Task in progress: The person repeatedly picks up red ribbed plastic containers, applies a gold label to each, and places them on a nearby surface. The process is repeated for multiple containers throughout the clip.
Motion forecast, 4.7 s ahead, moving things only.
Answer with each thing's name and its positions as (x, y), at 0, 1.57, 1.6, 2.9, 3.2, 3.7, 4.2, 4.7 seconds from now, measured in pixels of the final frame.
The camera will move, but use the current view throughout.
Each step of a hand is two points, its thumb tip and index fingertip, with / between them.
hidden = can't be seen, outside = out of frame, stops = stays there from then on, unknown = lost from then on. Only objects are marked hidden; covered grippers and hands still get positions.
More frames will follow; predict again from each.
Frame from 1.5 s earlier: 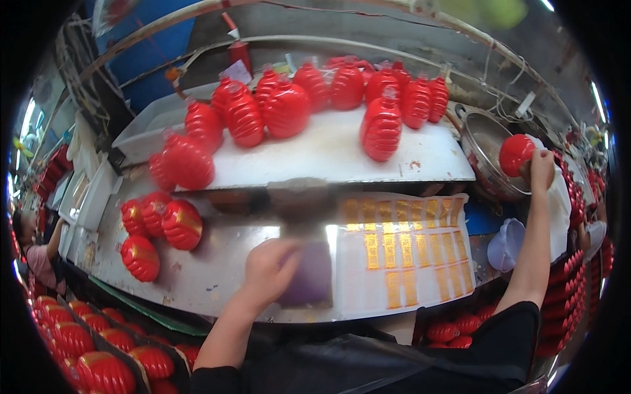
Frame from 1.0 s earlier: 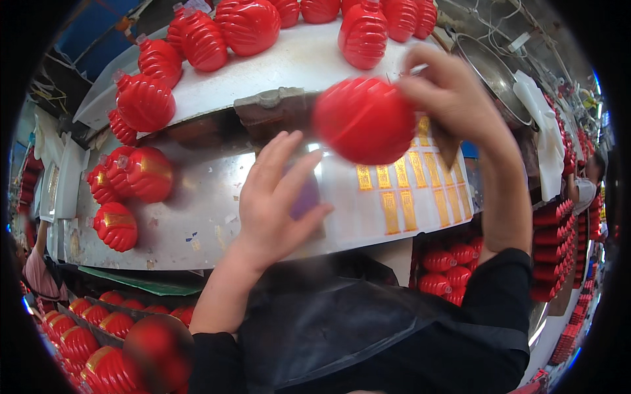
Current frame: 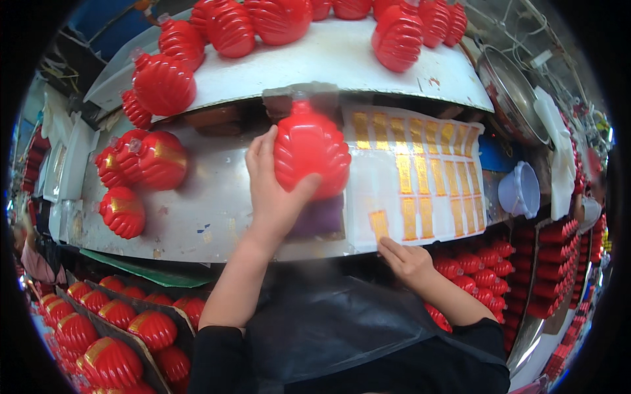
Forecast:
brown flat scraper: hidden (366, 192) (371, 194) (360, 216) (362, 216) (320, 137) (320, 194) (324, 154)
gold label: (379, 225) (303, 146) (303, 146) (307, 149) (307, 149) (308, 160) (306, 151) (306, 148)
left hand: (317, 178)/(271, 125) (299, 156)/(293, 113) (296, 157)/(290, 114) (306, 165)/(282, 120) (306, 166)/(282, 120) (306, 166)/(285, 118) (294, 158)/(281, 124) (291, 157)/(275, 122)
right hand: (384, 255)/(380, 241) (332, 145)/(329, 115) (333, 148)/(331, 119) (325, 172)/(332, 116) (330, 165)/(334, 121) (331, 140)/(320, 124) (340, 208)/(330, 203) (332, 154)/(328, 132)

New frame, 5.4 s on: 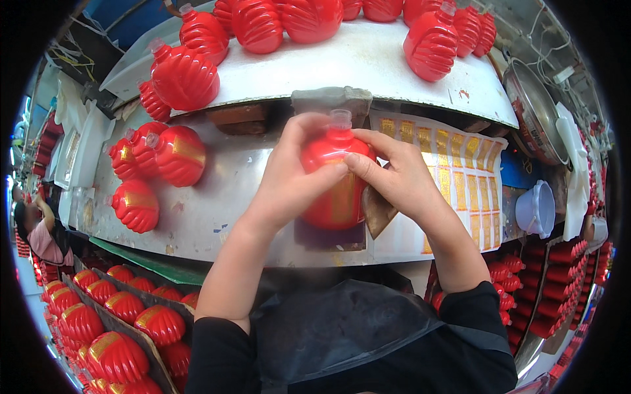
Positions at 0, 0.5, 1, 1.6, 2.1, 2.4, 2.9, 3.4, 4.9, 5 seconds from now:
brown flat scraper: (378, 212) (377, 215) (380, 206) (354, 192) (387, 149) (352, 120) (350, 139) (359, 137) (380, 144) (388, 162)
gold label: (341, 192) (341, 195) (340, 201) (337, 166) (338, 171) (342, 179) (346, 191) (343, 194) (346, 178) (349, 183)
left hand: (346, 165)/(327, 121) (336, 157)/(327, 125) (351, 170)/(331, 123) (340, 120)/(328, 111) (309, 109)/(324, 109) (310, 112)/(332, 114) (304, 120)/(328, 116) (299, 119)/(322, 112) (331, 143)/(327, 134) (341, 150)/(326, 137)
right hand: (350, 159)/(355, 139) (345, 165)/(351, 141) (353, 148)/(352, 145) (360, 211)/(359, 211) (379, 156)/(383, 132) (355, 124)/(352, 103) (361, 151)/(354, 136) (368, 151)/(368, 130) (379, 148)/(385, 127) (387, 150)/(392, 128)

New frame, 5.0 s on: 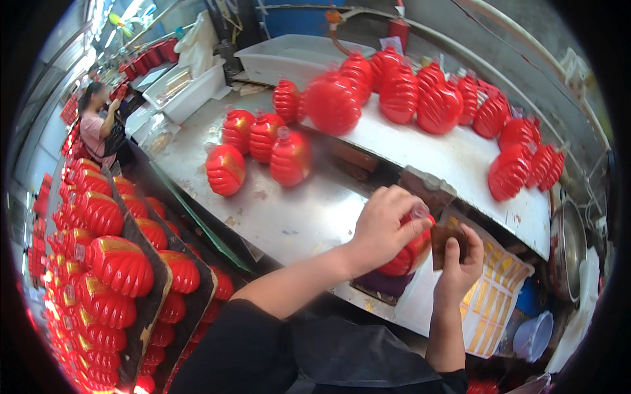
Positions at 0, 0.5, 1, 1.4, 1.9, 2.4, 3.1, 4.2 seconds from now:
red ribbed plastic bottle: (404, 242) (268, 82) (249, 91) (255, 104) (260, 97) stops
red ribbed plastic bottle: (332, 102) (332, 102) (332, 102) (331, 107) (416, 154) (584, 248) (564, 248) (469, 246)
red ribbed plastic bottle: (356, 77) (356, 77) (356, 77) (356, 77) (355, 82) (345, 87) (460, 132) (467, 153)
brown flat scraper: (447, 245) (475, 243) (477, 221) (477, 205) (476, 183) (579, 287) hidden (509, 290)
left hand: (426, 221)/(419, 207) (270, 49)/(259, 46) (244, 72)/(239, 72) (250, 85)/(244, 82) (353, 55)/(347, 51) (339, 55)/(334, 53) (470, 97)/(467, 97) (445, 272)/(473, 226)
right hand: (450, 236)/(460, 223) (481, 246)/(487, 226) (469, 187)/(462, 195) (317, 75)/(331, 58) (464, 129)/(466, 136) (596, 266)/(592, 269) (570, 256)/(574, 252) (511, 236)/(514, 237)

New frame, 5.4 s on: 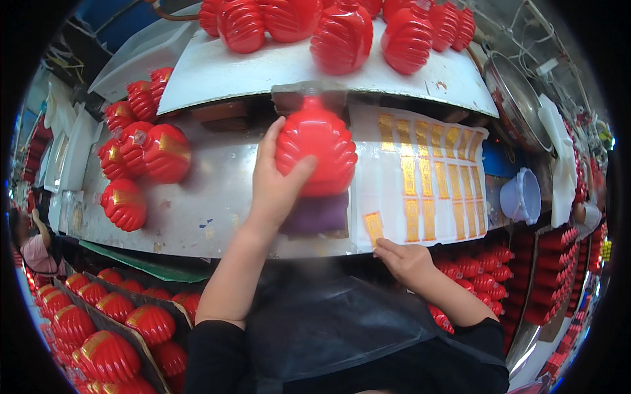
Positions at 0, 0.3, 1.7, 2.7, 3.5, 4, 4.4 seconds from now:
brown flat scraper: (433, 208) (425, 216) (372, 204) (372, 206) (370, 206) (366, 208) (363, 210)
gold label: (374, 228) (387, 174) (320, 151) stops
left hand: (310, 159)/(283, 122) (312, 163)/(282, 125) (304, 158)/(293, 114) (298, 156)/(291, 116) (305, 158)/(292, 117) (309, 160)/(293, 118) (308, 163)/(292, 118)
right hand: (381, 255)/(379, 244) (397, 169)/(390, 175) (338, 161)/(340, 120) (334, 164)/(340, 118) (331, 165)/(339, 116) stops

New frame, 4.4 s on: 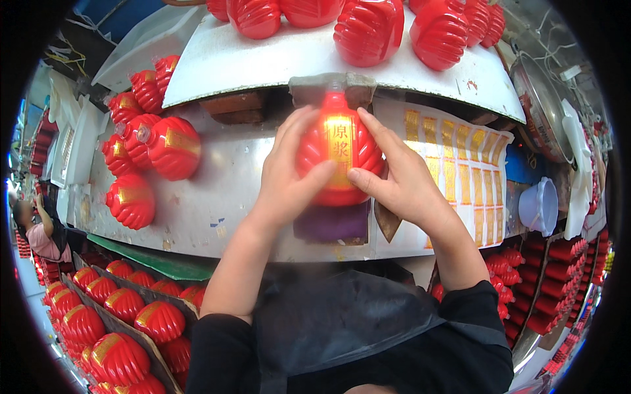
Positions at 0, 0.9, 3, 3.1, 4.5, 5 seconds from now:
red ribbed plastic bottle: (338, 153) (341, 158) (340, 157) (339, 157) (336, 169) (339, 177)
brown flat scraper: (386, 219) (387, 203) (341, 123) (343, 110) (359, 158) (352, 146)
gold label: (339, 151) (340, 154) (343, 164) (342, 158) (345, 177) (347, 198)
left hand: (329, 164)/(312, 113) (338, 165)/(332, 113) (329, 179)/(300, 120) (329, 179)/(299, 120) (311, 131)/(320, 122) (349, 178)/(328, 114)
right hand: (353, 173)/(365, 112) (356, 163)/(353, 118) (350, 124)/(347, 100) (346, 109)/(344, 84) (365, 161)/(368, 136) (362, 149)/(355, 113)

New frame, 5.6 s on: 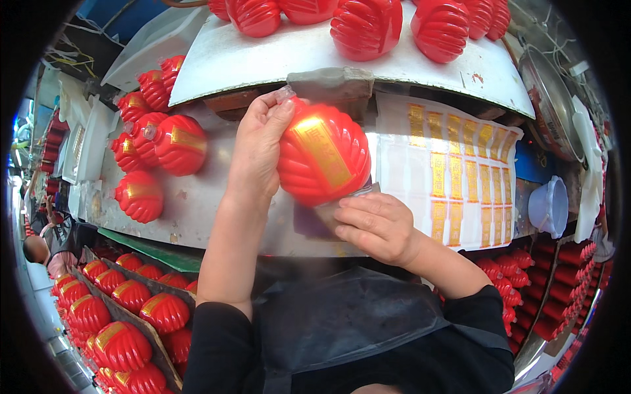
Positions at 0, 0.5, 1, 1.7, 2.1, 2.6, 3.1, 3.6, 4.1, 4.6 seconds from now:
red ribbed plastic bottle: (322, 154) (324, 155) (334, 160) (227, 142) (64, 167) (118, 161) (108, 161) stops
red ribbed plastic bottle: (366, 26) (366, 26) (366, 26) (366, 26) (366, 26) (364, 23) (491, 38) (561, 99) (547, 100) (558, 98)
brown flat scraper: (340, 207) (358, 196) (381, 130) (426, 139) (458, 144) (401, 24) (524, 85) (567, 128) (551, 131) (567, 128)
gold label: (323, 152) (327, 154) (351, 169) (218, 145) hidden hidden hidden hidden hidden hidden
left hand: (288, 98)/(290, 92) (281, 101)/(284, 95) (314, 121)/(314, 108) (170, 115)/(164, 103) (67, 137)/(65, 140) (105, 154)/(101, 150) (74, 138)/(71, 131) (190, 77)/(199, 65) (323, 148)/(329, 135) (311, 175)/(318, 163)
right hand: (350, 226)/(343, 228) (347, 198)/(345, 183) (377, 132)/(383, 108) (432, 129)/(426, 103) (467, 116)/(453, 113) outside (538, 25)/(536, 37) (578, 116)/(572, 117) (553, 115)/(559, 119) (573, 112)/(567, 114)

